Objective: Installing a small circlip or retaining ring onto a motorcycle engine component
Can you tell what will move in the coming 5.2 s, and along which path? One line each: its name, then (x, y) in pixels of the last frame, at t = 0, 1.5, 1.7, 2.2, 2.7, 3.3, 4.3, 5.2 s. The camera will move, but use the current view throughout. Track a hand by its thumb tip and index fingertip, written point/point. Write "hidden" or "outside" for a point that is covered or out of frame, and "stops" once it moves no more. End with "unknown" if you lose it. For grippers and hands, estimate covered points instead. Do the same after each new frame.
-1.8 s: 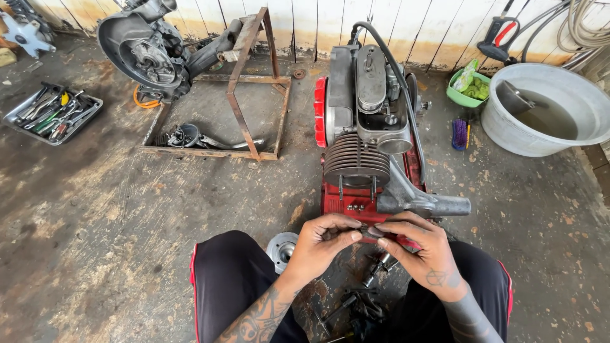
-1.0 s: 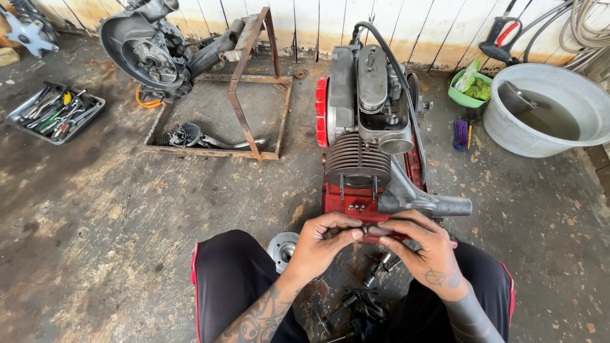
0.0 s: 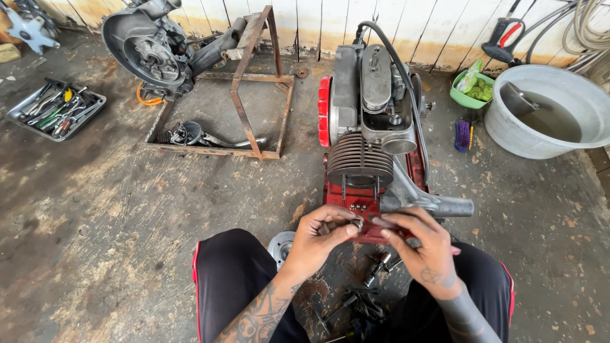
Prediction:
pink-handled utility knife: (408, 233) (400, 240) (400, 236) (401, 233) (399, 233) (399, 224) (402, 224) (409, 219)
left hand: (353, 232)/(354, 218) (359, 238)/(361, 221) (360, 240)/(361, 222) (361, 240)/(362, 223) (363, 243)/(361, 225) (357, 232)/(360, 217) (358, 237)/(360, 221) (361, 244)/(359, 221)
right hand: (382, 235)/(384, 216) (376, 243)/(377, 226) (378, 241)/(381, 225) (379, 239)/(382, 221) (376, 243)/(376, 227) (375, 237)/(376, 220) (383, 232)/(381, 215) (385, 234)/(383, 219)

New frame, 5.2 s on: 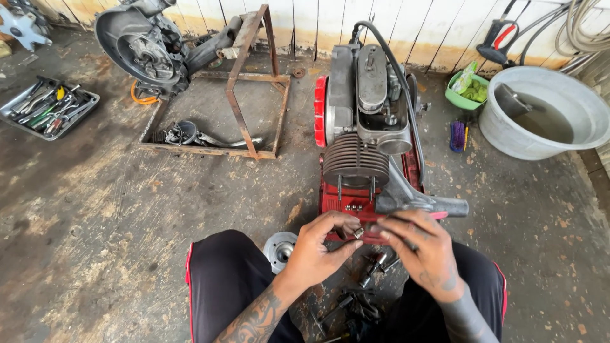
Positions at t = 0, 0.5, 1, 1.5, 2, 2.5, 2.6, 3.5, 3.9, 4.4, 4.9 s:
small metal nut: (357, 232) (356, 235) (356, 236) (357, 235) (355, 235) (354, 235) (355, 235) (315, 247) (319, 270) (360, 218) (357, 203)
pink-handled utility knife: (408, 222) (405, 228) (404, 228) (404, 230) (403, 233) (402, 236) (404, 232) (449, 265) (476, 294) (493, 283) (501, 287)
left hand: (359, 246)/(358, 223) (358, 247)/(360, 224) (359, 248)/(362, 223) (354, 249)/(360, 219) (355, 250)/(358, 216) (353, 249)/(358, 215) (354, 248)/(357, 215) (314, 252)/(314, 244) (316, 278)/(317, 266) (360, 225)/(361, 213) (356, 209)/(355, 199)
right hand: (383, 237)/(382, 222) (376, 242)/(373, 227) (375, 241)/(373, 227) (373, 242)/(368, 227) (372, 246)/(366, 229) (368, 249)/(363, 233) (372, 245)/(367, 229) (429, 271)/(428, 253) (465, 303)/(465, 285) (478, 288)/(479, 272) (487, 292)/(489, 274)

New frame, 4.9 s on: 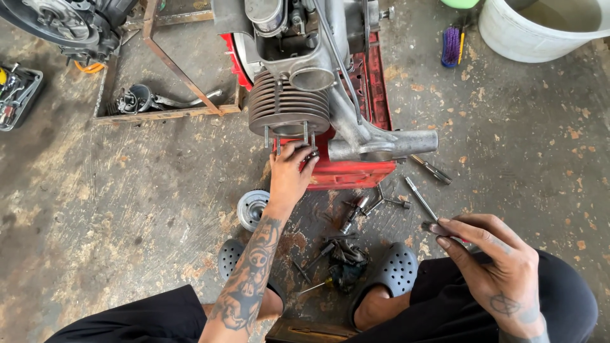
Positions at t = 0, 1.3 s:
small metal nut: (315, 153) (326, 160)
left hand: (317, 160)/(314, 149) (289, 184)/(281, 166)

